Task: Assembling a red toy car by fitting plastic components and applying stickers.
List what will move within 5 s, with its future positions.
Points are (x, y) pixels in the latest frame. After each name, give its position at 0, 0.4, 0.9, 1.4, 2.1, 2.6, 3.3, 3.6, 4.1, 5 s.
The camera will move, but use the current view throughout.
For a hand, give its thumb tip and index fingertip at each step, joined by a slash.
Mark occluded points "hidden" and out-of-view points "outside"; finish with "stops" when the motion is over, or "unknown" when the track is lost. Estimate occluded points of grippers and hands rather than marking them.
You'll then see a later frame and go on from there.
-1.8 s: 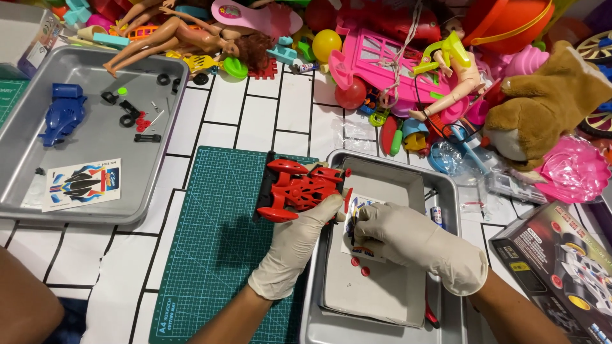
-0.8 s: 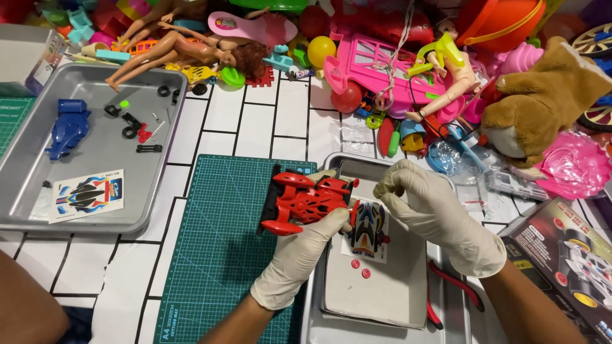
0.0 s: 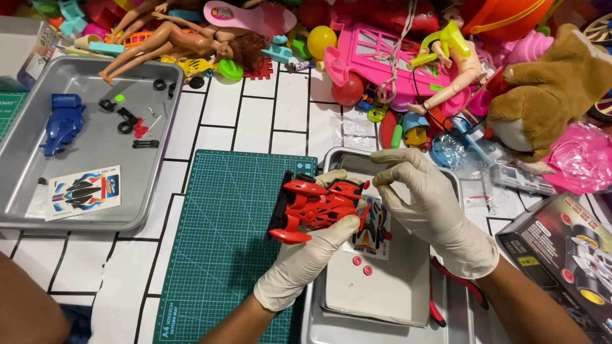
red toy car: (317, 208) (315, 207) (299, 200) (303, 200) (300, 197) (300, 197) (313, 207) stops
left hand: (358, 217)/(343, 175) (355, 214)/(340, 173) (339, 198)/(339, 195) (340, 205)/(343, 216) (338, 200)/(341, 205) (349, 206)/(326, 180) (353, 213)/(349, 186) (355, 217)/(340, 174) (356, 216)/(344, 178) (358, 215)/(357, 196)
right hand: (384, 182)/(381, 183) (385, 185)/(380, 186) (352, 217)/(347, 216) (366, 204)/(364, 207) (344, 227)/(350, 232) (339, 229)/(338, 222) (378, 180)/(378, 178) (375, 180)/(377, 181) (378, 178)/(379, 176) (388, 178)/(388, 175)

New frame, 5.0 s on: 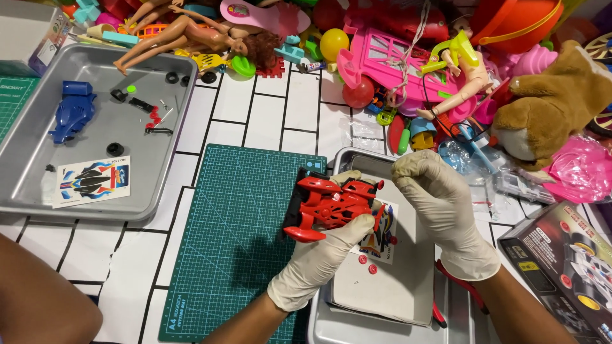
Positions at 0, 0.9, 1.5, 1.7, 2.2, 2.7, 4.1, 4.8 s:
left hand: (373, 214)/(372, 195) (373, 216)/(370, 194) (373, 217)/(374, 198) (371, 215)/(372, 232) (369, 212)/(369, 200) (366, 212)/(366, 198) (365, 212)/(365, 198) (365, 212)/(365, 207)
right hand: (400, 179)/(400, 177) (404, 176)/(407, 184) (397, 183)/(401, 182) (395, 182)/(397, 182) (392, 185)/(393, 187) (389, 185)/(390, 187) stops

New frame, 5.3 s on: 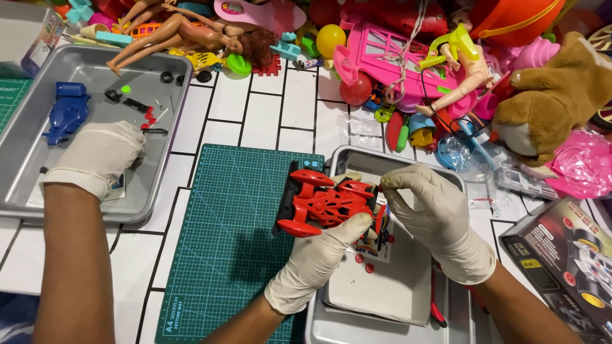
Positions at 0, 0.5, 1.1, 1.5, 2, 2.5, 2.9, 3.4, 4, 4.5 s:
red toy car: (327, 204) (328, 204) (329, 204) (330, 205) (330, 205) (331, 205) (331, 206) (308, 190) stops
left hand: (366, 214)/(361, 191) (367, 215)/(368, 223) (368, 214)/(366, 203) (368, 215)/(368, 217) (366, 217)/(365, 210) (368, 219)/(367, 205) (369, 218)/(359, 184) (345, 191)/(326, 164) (343, 188)/(325, 168) (346, 191)/(319, 164)
right hand: (385, 184)/(388, 183) (387, 184)/(386, 185) (386, 189)/(388, 179) (389, 191)/(388, 186) (388, 190)/(388, 183) (388, 189)/(389, 187) (388, 195)/(389, 187) (391, 241)/(396, 230) (392, 238)/(398, 234) (380, 226)/(384, 226)

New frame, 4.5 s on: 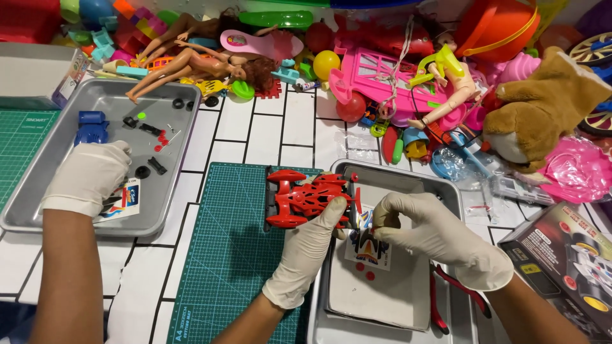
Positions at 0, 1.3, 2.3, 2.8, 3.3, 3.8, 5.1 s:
left hand: (343, 200)/(318, 176) (345, 202)/(318, 176) (337, 187)/(338, 191) (338, 191)/(338, 190) (343, 196)/(340, 193) (345, 200)/(338, 192) (347, 192)/(344, 199)
right hand: (378, 232)/(381, 232) (367, 234)/(364, 228) (395, 248)/(394, 242) (403, 249)/(401, 244) (397, 253)/(401, 247) (398, 247)/(406, 242) (374, 232)/(375, 229)

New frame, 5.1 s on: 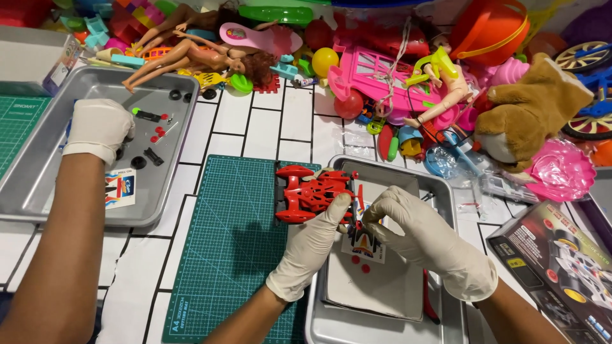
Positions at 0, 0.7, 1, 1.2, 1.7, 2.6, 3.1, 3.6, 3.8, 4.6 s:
left hand: (345, 185)/(341, 192) (342, 184)/(338, 189) (342, 185)/(338, 187) (342, 186)/(338, 188) (342, 189)/(337, 189) (344, 192)/(337, 189) (345, 193)/(337, 187) (345, 194)/(336, 187) stops
right hand: (370, 225)/(372, 222) (376, 210)/(377, 214) (376, 212)/(378, 218) (375, 213)/(378, 220) (374, 220)/(370, 220) (370, 221)/(371, 221) stops

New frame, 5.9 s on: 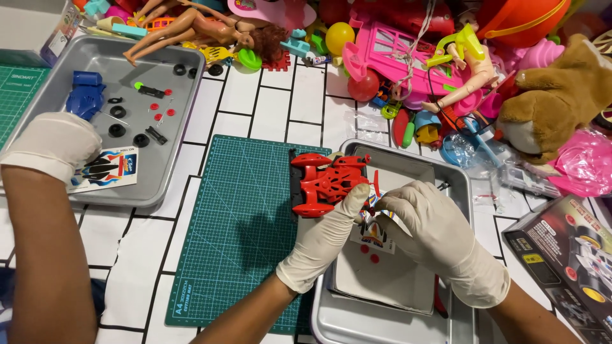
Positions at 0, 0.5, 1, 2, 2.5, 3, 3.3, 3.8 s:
red toy car: (329, 183) (328, 183) (335, 184) (330, 182) (329, 183) (326, 182) (312, 180) (325, 175)
left hand: (360, 188)/(344, 169) (360, 189)/(343, 168) (360, 192)/(344, 169) (367, 190)/(343, 160) (367, 188)/(346, 162) (364, 187)/(340, 162) (350, 186)/(327, 162) (360, 185)/(336, 158)
right hand: (382, 216)/(381, 204) (388, 216)/(383, 211) (386, 220)/(384, 211) (380, 218)/(383, 216) (388, 217)/(382, 216) (381, 219)/(379, 211) (415, 218)/(413, 208) (391, 258)/(399, 247)

